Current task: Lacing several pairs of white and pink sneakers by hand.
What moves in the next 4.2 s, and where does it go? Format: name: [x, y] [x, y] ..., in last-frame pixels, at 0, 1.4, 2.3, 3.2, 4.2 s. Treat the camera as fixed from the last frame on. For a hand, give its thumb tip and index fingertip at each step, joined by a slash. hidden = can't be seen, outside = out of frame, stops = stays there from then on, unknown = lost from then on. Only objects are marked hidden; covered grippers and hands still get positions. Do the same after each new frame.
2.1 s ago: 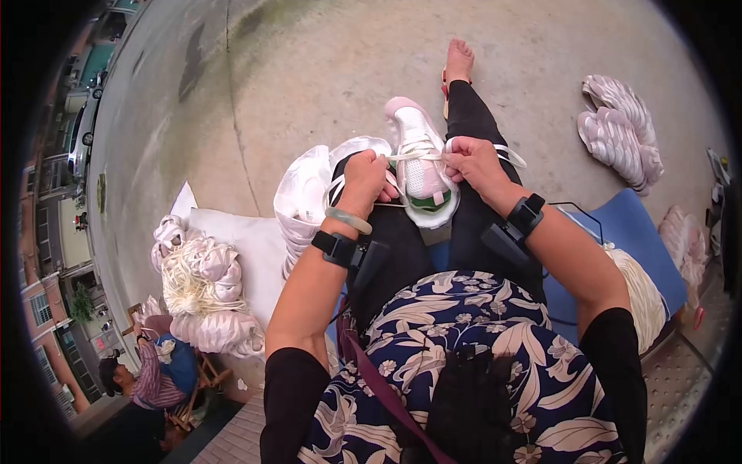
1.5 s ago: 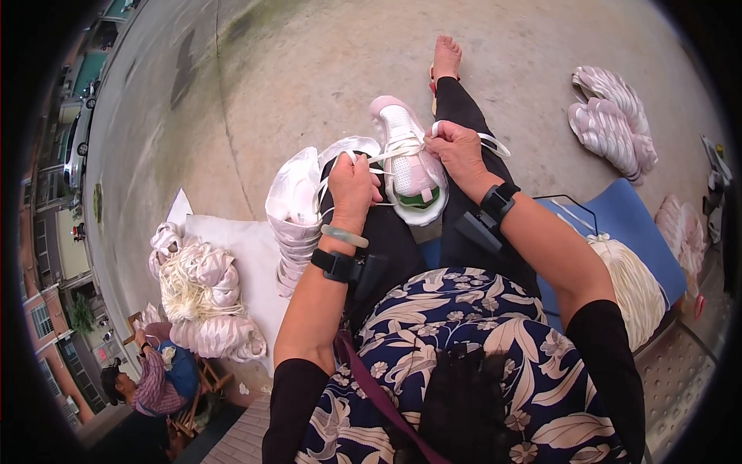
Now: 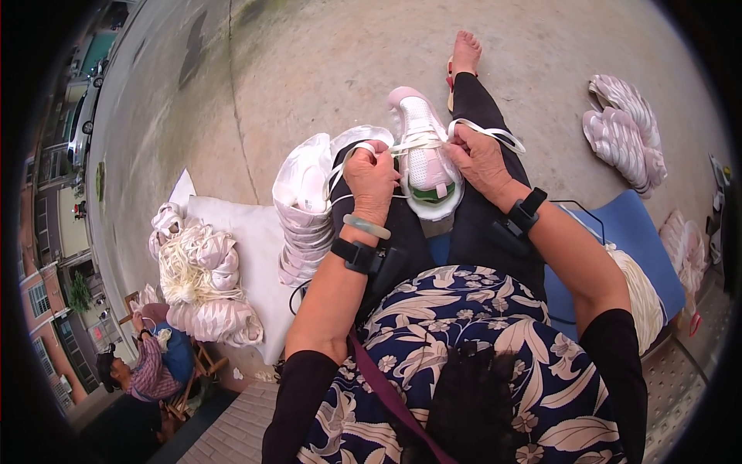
white and pink sneaker upper: [424, 152] [425, 151] [420, 136] stops
left hand: [388, 151]/[390, 149] [393, 152]/[396, 149] [399, 148]/[398, 143] [406, 148]/[399, 139] [399, 136]/[402, 146]
right hand: [449, 148]/[457, 146] [452, 148]/[455, 142] [423, 164]/[414, 158] [415, 158]/[408, 155] [417, 161]/[424, 157]

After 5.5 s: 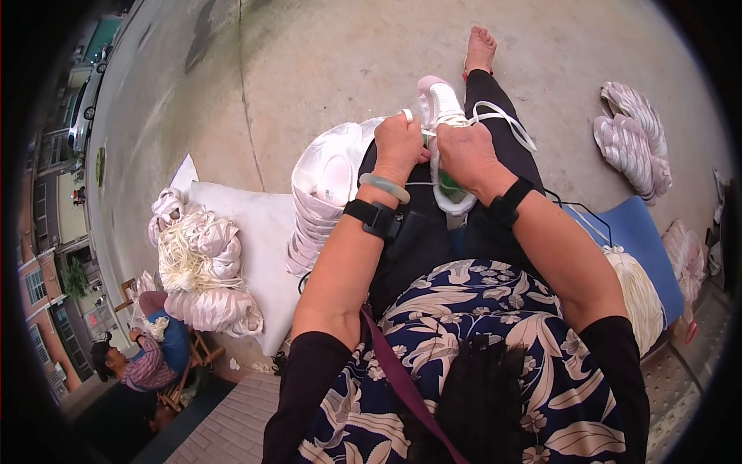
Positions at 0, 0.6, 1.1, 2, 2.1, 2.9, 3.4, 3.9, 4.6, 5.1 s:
white and pink sneaker upper: [444, 122] [448, 143] [449, 141] [447, 143] [447, 143] [457, 126] [466, 130] [451, 142] stops
flat white shoelace: [449, 119] [450, 128] [451, 125] [449, 128] [449, 128] [459, 125] [472, 134] [437, 130] [445, 130] [445, 130]
left hand: [419, 118]/[423, 130] [411, 112]/[417, 116] [400, 115]/[407, 114] [424, 138]/[426, 131] [423, 137]/[426, 130] [459, 141]/[456, 136] [466, 138]/[466, 133] [280, 197]/[281, 193] [415, 156]/[412, 144] [424, 155]/[423, 152]
right hand: [442, 148]/[446, 144] [587, 183]/[589, 186] [568, 177]/[565, 169] [561, 197]/[564, 202] [558, 196]/[561, 200] [468, 154]/[477, 144] [477, 153]/[479, 136] [478, 146]/[473, 117] [470, 134]/[471, 136] [467, 128]/[470, 129]

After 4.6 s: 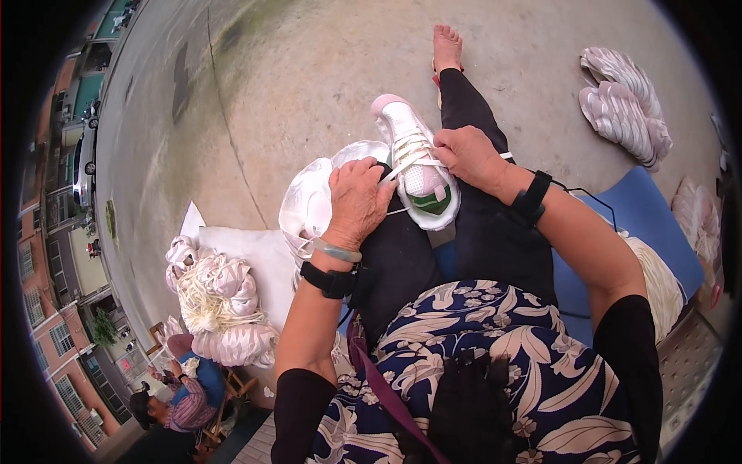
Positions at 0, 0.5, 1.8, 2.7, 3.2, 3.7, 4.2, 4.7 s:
left hand: [386, 183]/[381, 173] [394, 181]/[395, 178] [410, 174]/[400, 178] [419, 181]/[406, 186] [410, 196]/[408, 200] [366, 224]/[359, 233] [374, 199]/[367, 186] [423, 190]/[421, 182]
right hand: [438, 149]/[440, 150] [434, 143]/[438, 142] [435, 145]/[436, 141] [422, 131]/[426, 136] [431, 162]/[425, 139] [430, 155]/[427, 141] [434, 165]/[441, 151] [438, 170]/[441, 154]

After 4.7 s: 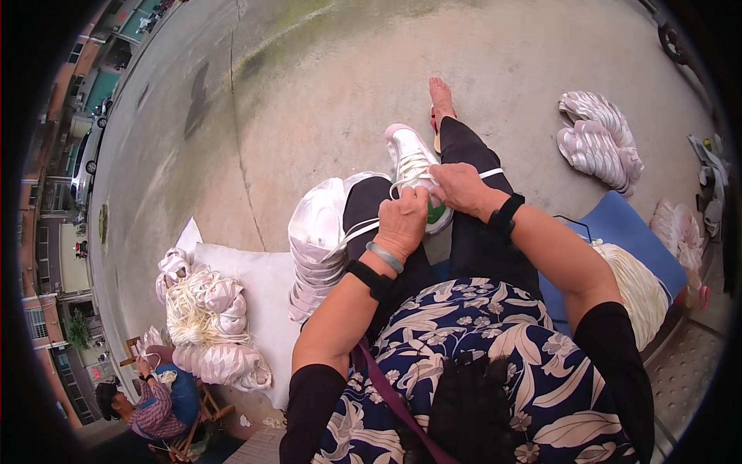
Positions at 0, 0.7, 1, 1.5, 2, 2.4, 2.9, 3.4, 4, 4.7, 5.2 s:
flat white shoelace: [413, 168] [409, 166] [412, 167] [414, 172] [411, 166] [411, 155] [423, 147] [415, 163] [424, 151] [398, 162] [402, 166]
left hand: [419, 205]/[418, 198] [410, 193]/[409, 194] [414, 195]/[412, 194] [410, 204]/[407, 203] [404, 210]/[406, 193] [405, 219]/[434, 190] [396, 183]/[406, 163] [453, 179]/[450, 182] [210, 147]/[217, 133] [131, 205]/[132, 201] [292, 183]/[294, 186]
right hand: [432, 190]/[435, 176] [425, 186]/[430, 181] [435, 188]/[437, 181] [442, 187]/[444, 183] [442, 175]/[446, 174] [401, 175]/[407, 184] [501, 62]/[481, 68] [597, 76]/[583, 69] [588, 127]/[579, 120] unknown

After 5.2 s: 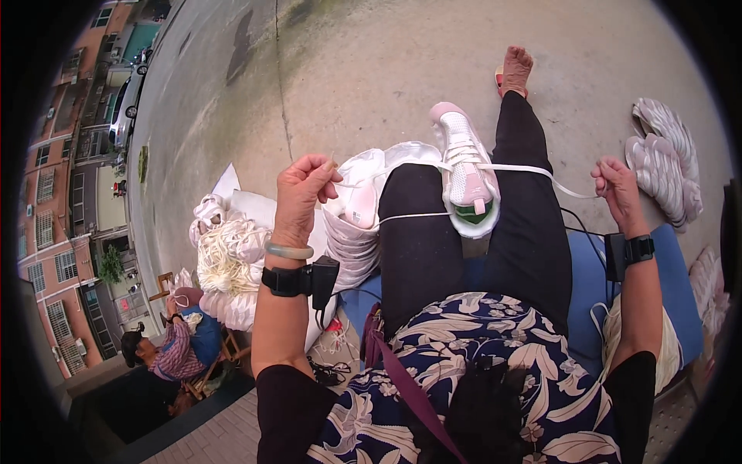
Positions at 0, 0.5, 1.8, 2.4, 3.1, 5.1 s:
white and pink sneaker upper: [465, 168] [475, 168] [481, 167] [477, 161] [474, 166] [476, 168]
flat white shoelace: [463, 158] [474, 160] [480, 157] [474, 156] stops
left hand: [330, 164]/[333, 166] [461, 178]/[460, 174] [473, 172]/[474, 164] [477, 203]/[476, 196] [466, 199]/[465, 193] [438, 164]/[442, 157]
right hand: [603, 162]/[599, 162] [541, 169]/[535, 164] [497, 184]/[503, 182] [500, 184]/[506, 184] [493, 164]/[492, 161] [544, 194]/[547, 193]

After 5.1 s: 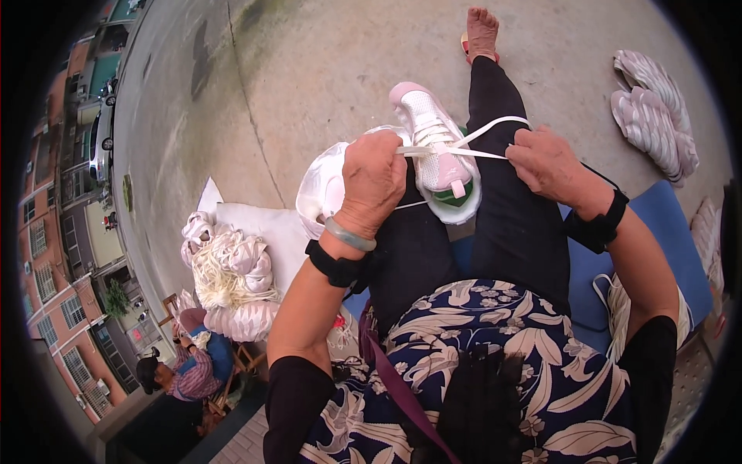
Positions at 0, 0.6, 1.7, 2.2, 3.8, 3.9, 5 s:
left hand: [396, 152]/[398, 144] [417, 159]/[417, 147] [429, 164]/[429, 158] [430, 160]/[428, 160] [436, 166]/[427, 161] [436, 166]/[427, 161] [438, 163]/[431, 154]
right hand: [521, 164]/[523, 163] [584, 180]/[584, 181] [461, 150]/[459, 148] [465, 148]/[466, 147] [457, 144]/[462, 144] stops

